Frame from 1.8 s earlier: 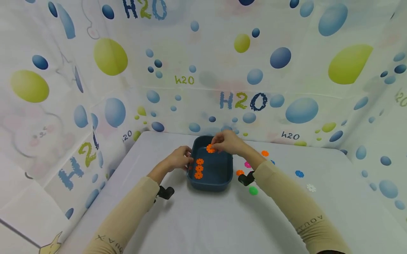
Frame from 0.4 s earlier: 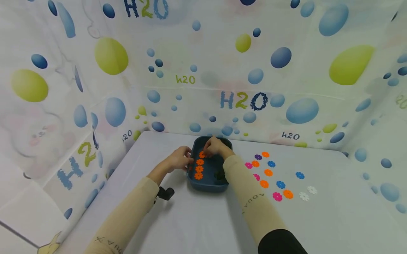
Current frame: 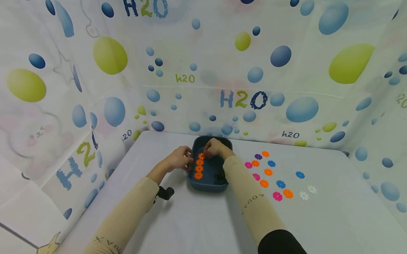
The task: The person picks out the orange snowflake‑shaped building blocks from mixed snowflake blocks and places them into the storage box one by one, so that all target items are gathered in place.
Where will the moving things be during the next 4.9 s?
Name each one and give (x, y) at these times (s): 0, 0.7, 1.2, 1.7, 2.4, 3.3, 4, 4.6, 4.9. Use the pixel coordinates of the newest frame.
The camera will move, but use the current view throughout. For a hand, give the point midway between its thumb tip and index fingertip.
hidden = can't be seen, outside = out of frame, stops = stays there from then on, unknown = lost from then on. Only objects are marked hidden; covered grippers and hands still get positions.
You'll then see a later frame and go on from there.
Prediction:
orange snowflake block: (288, 193) (288, 193) (288, 193) (288, 193) (288, 193) (289, 190) (286, 179) (256, 162) (241, 158)
right hand: (200, 154) (200, 145) (219, 145) (248, 158) (282, 182) (285, 190) (281, 178) (252, 162) (237, 157)

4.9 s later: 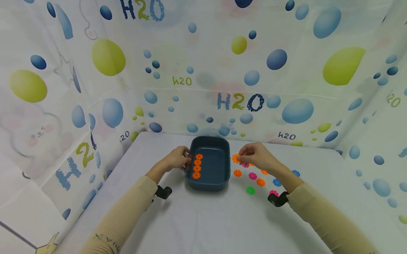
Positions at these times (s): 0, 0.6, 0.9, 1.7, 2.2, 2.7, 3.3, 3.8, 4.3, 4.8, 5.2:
orange snowflake block: (237, 159) (210, 150) (205, 148) (201, 145) (201, 151) stops
right hand: (233, 158) (208, 149) (201, 147) (197, 144) (199, 149) (197, 150) (192, 147) (197, 149) (220, 153) (245, 155) (258, 154)

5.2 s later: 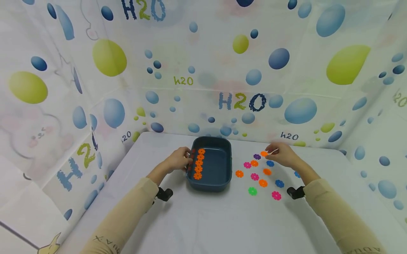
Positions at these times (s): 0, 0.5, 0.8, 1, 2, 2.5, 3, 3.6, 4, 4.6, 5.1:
orange snowflake block: (264, 154) (264, 154) (264, 153) (264, 153) (264, 145) (231, 141) (210, 141) (210, 148) stops
right hand: (260, 154) (262, 152) (260, 153) (260, 153) (262, 143) (229, 139) (206, 138) (206, 148) (210, 147) (207, 144) (208, 143)

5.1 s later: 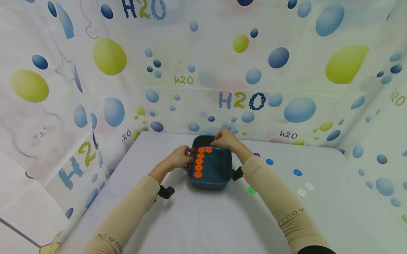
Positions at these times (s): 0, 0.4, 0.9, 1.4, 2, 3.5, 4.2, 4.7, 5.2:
orange snowflake block: (266, 170) (266, 170) (266, 170) (266, 170) (266, 170) (259, 164) (231, 156) (211, 143) (210, 152)
right hand: (208, 142) (222, 145) (247, 158) (262, 170) (263, 171) (256, 163) (228, 155) (209, 143) (206, 150)

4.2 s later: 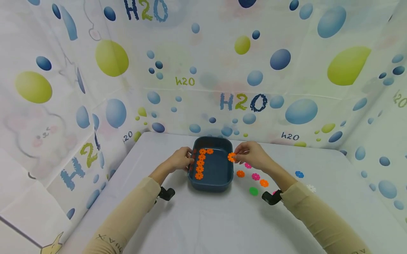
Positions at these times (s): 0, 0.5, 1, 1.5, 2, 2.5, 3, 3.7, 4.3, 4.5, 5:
orange snowflake block: (232, 157) (213, 145) (211, 154) (209, 157) stops
right hand: (229, 156) (210, 144) (207, 151) (207, 155) (207, 154) (204, 147) (221, 151) (250, 160) (251, 163) stops

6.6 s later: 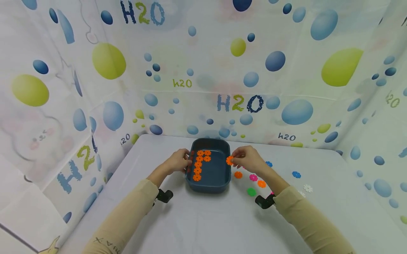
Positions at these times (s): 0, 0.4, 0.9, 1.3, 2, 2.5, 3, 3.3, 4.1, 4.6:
orange snowflake block: (230, 161) (215, 161) (205, 162) stops
orange snowflake block: (261, 184) (261, 184) (261, 184) (261, 184) (261, 184) (261, 184) (261, 184) (261, 182) (262, 180) (242, 166)
right hand: (226, 160) (211, 159) (201, 160) (203, 162) (206, 157) (232, 164) (258, 177) (258, 182) (257, 178) (238, 165)

